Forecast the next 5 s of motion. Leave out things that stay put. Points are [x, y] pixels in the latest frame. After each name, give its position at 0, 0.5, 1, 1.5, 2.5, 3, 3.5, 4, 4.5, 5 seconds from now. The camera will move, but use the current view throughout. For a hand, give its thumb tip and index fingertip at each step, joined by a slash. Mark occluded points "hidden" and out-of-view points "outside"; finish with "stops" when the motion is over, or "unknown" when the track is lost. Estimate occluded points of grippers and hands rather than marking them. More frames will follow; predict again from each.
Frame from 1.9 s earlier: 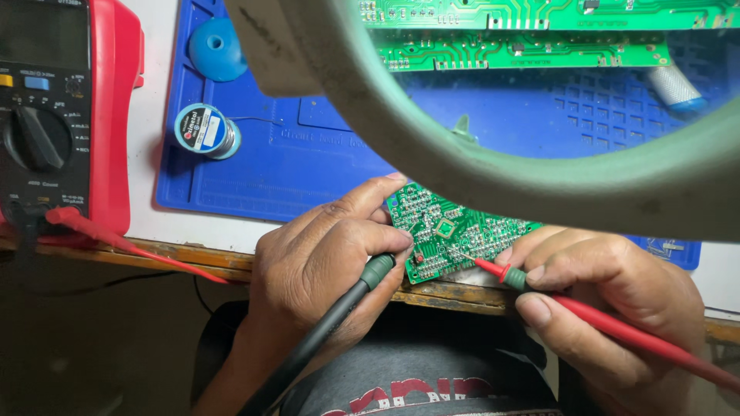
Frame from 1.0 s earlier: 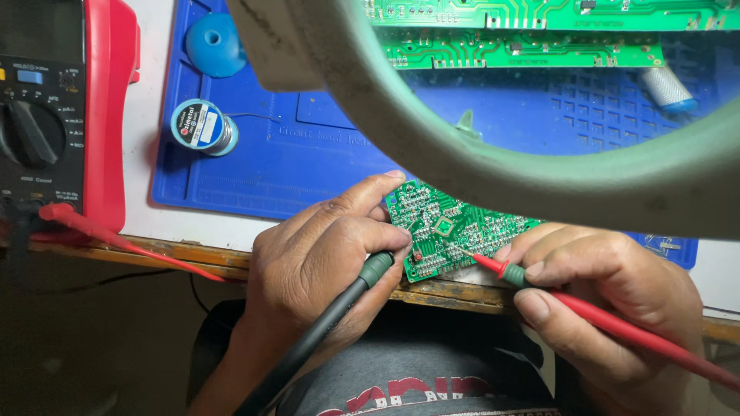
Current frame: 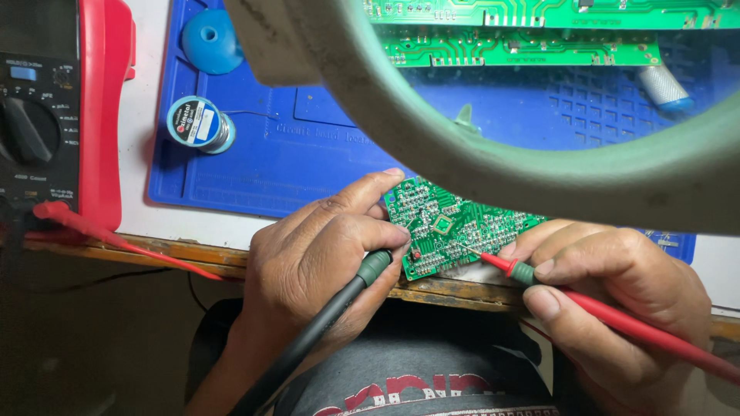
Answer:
black multimeter probe: [336, 305] [338, 305] [340, 299] [337, 291] stops
right hand: [535, 306]/[552, 289] [535, 308]/[548, 296] [545, 304]/[564, 285] [541, 304]/[558, 285] [535, 306]/[553, 291] [536, 306]/[551, 288] [535, 300]/[551, 287] [537, 290]/[546, 282] [535, 290]/[548, 283] [533, 295]/[546, 276]

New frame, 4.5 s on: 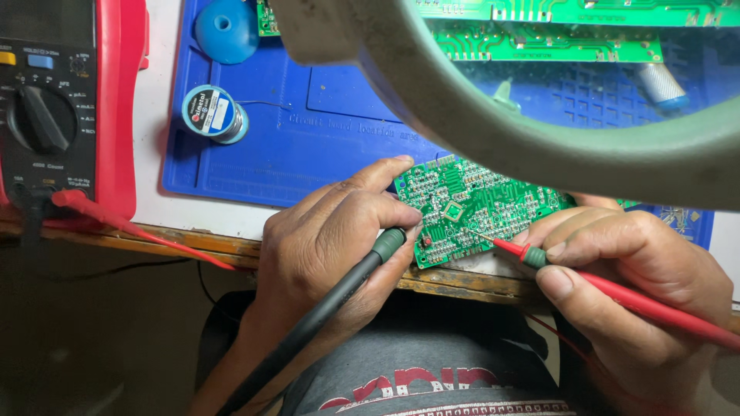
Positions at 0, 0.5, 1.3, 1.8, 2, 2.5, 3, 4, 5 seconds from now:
red multimeter probe: [601, 285] [599, 286] [593, 286] [592, 286] [592, 286] [592, 285] [606, 302] [619, 297] [594, 290]
black multimeter probe: [350, 282] [351, 281] [350, 282] [350, 281] [350, 281] [350, 282] [344, 282] [358, 366] [378, 333]
left hand: [407, 224]/[409, 226] [410, 225]/[409, 223] [412, 226]/[409, 223] [409, 225]/[409, 224] [408, 227]/[410, 224] [410, 229]/[410, 224] [409, 230]/[410, 227] [416, 298]/[415, 277] [434, 282]/[428, 240]
right hand: [548, 281]/[562, 274] [548, 285]/[561, 266] [536, 287]/[555, 268] [537, 288]/[555, 266] [538, 286]/[555, 266] [538, 284]/[553, 267] [554, 306]/[564, 283] [576, 299]/[566, 256] [552, 295]/[543, 253]

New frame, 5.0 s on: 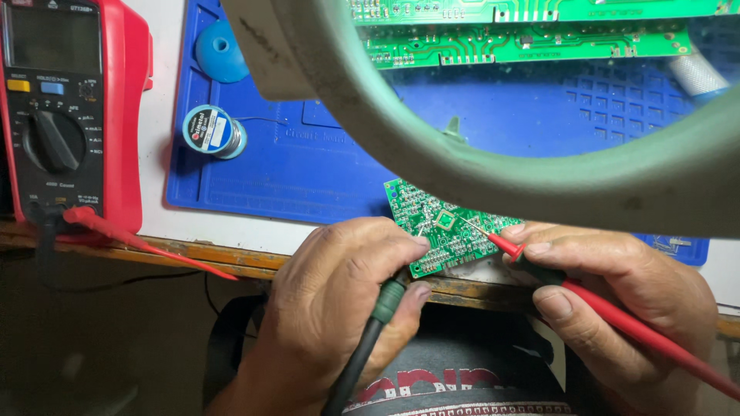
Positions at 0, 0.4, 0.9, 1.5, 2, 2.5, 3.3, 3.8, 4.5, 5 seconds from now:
red multimeter probe: [587, 297] [585, 295] [581, 294] [580, 294] [579, 296] [575, 305] [573, 302] [573, 302] [579, 303] [580, 305]
black multimeter probe: [369, 340] [360, 301] [353, 277] stops
left hand: [425, 289]/[417, 249] [452, 296]/[436, 244] [444, 284]/[425, 236] [441, 281]/[422, 236] [438, 271]/[420, 238] stops
right hand: [545, 302]/[536, 259] [545, 300]/[535, 259] [541, 299]/[530, 260] [540, 298]/[533, 259] [539, 302]/[527, 262] [528, 304]/[523, 273] [524, 302]/[526, 271] [523, 299]/[530, 275] [526, 301]/[535, 279] [529, 303]/[537, 283]

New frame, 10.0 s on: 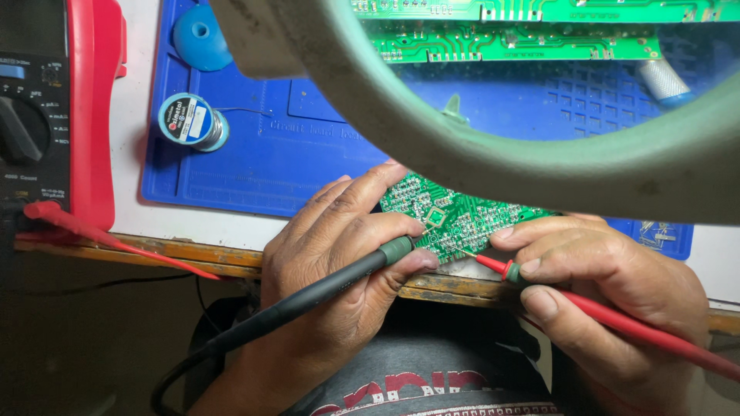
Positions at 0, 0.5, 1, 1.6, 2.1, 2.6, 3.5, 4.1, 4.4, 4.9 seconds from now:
red multimeter probe: [579, 303] [586, 304] [590, 301] [593, 301] [585, 296] [585, 297] [596, 302] [594, 299] [611, 304] [612, 304]
right hand: [528, 300]/[528, 285] [536, 297]/[537, 290] [543, 296]/[549, 286] [545, 297]/[555, 290] [538, 294]/[548, 278] [536, 294]/[545, 278] [547, 293]/[559, 285] [546, 290]/[558, 278] [571, 286]/[571, 275] [567, 287]/[581, 272]

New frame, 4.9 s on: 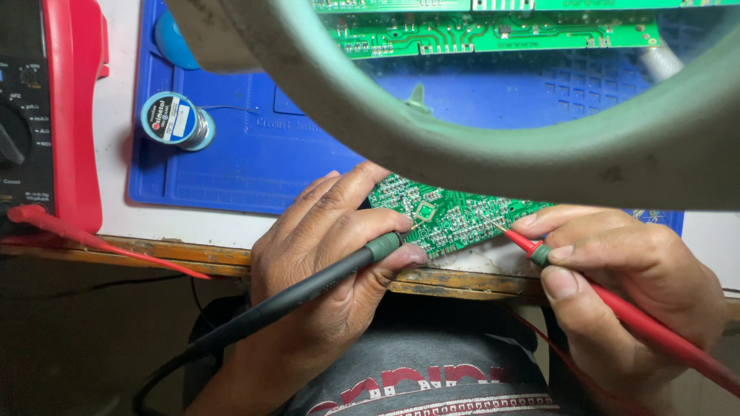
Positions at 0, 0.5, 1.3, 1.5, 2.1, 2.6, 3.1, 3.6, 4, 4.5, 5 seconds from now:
red multimeter probe: [600, 295] [578, 293] [573, 289] [579, 287] [591, 292] [584, 293] stops
right hand: [556, 279]/[570, 264] [535, 287]/[519, 254] [509, 267]/[523, 253] [519, 264]/[531, 251] [528, 264]/[545, 264] [521, 271]/[535, 266] stops

